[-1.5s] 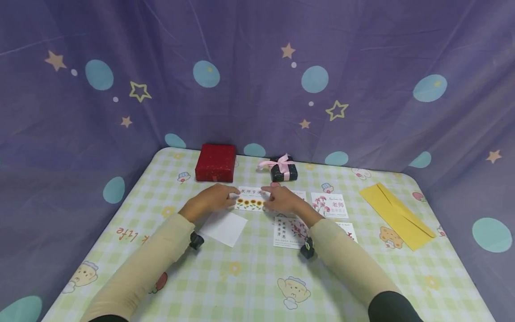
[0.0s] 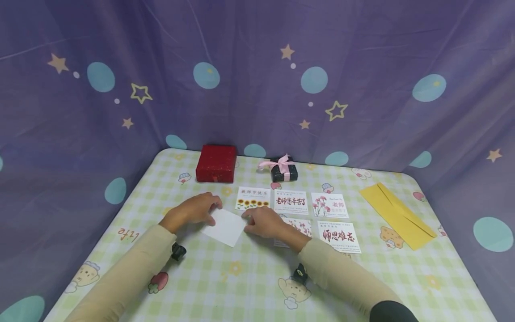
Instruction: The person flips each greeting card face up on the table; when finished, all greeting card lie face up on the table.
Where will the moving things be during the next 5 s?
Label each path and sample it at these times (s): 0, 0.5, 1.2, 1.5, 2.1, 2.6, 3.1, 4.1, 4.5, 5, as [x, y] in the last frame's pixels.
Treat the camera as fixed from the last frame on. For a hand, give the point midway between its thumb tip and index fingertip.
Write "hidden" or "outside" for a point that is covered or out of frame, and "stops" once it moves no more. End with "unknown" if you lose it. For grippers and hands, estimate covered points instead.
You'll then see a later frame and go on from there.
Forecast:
white greeting card with red calligraphy: [224, 227] [224, 228] [224, 228] [224, 227] [224, 227] [224, 228] [223, 230] [224, 223] [236, 204] [250, 205]
left hand: [211, 216] [211, 216] [211, 216] [211, 215] [209, 217] [209, 218] [208, 222] [210, 213] [218, 200] [227, 214]
right hand: [237, 224] [237, 225] [235, 226] [235, 227] [235, 226] [234, 226] [234, 227] [236, 221] [244, 201] [257, 201]

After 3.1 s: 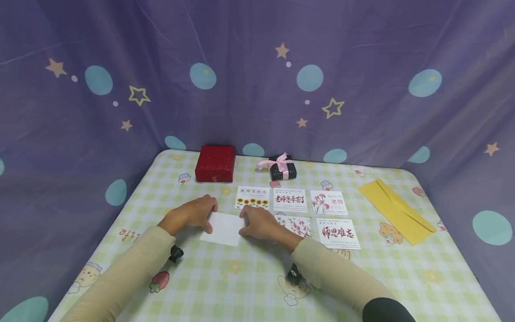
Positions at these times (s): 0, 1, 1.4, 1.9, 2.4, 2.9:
white greeting card with red calligraphy: [223, 229] [223, 222] [234, 203] [249, 204] [251, 220] [250, 227]
left hand: [208, 221] [209, 212] [217, 199] [226, 213] [229, 228] [228, 234]
right hand: [234, 226] [236, 220] [243, 200] [256, 200] [257, 212] [255, 221]

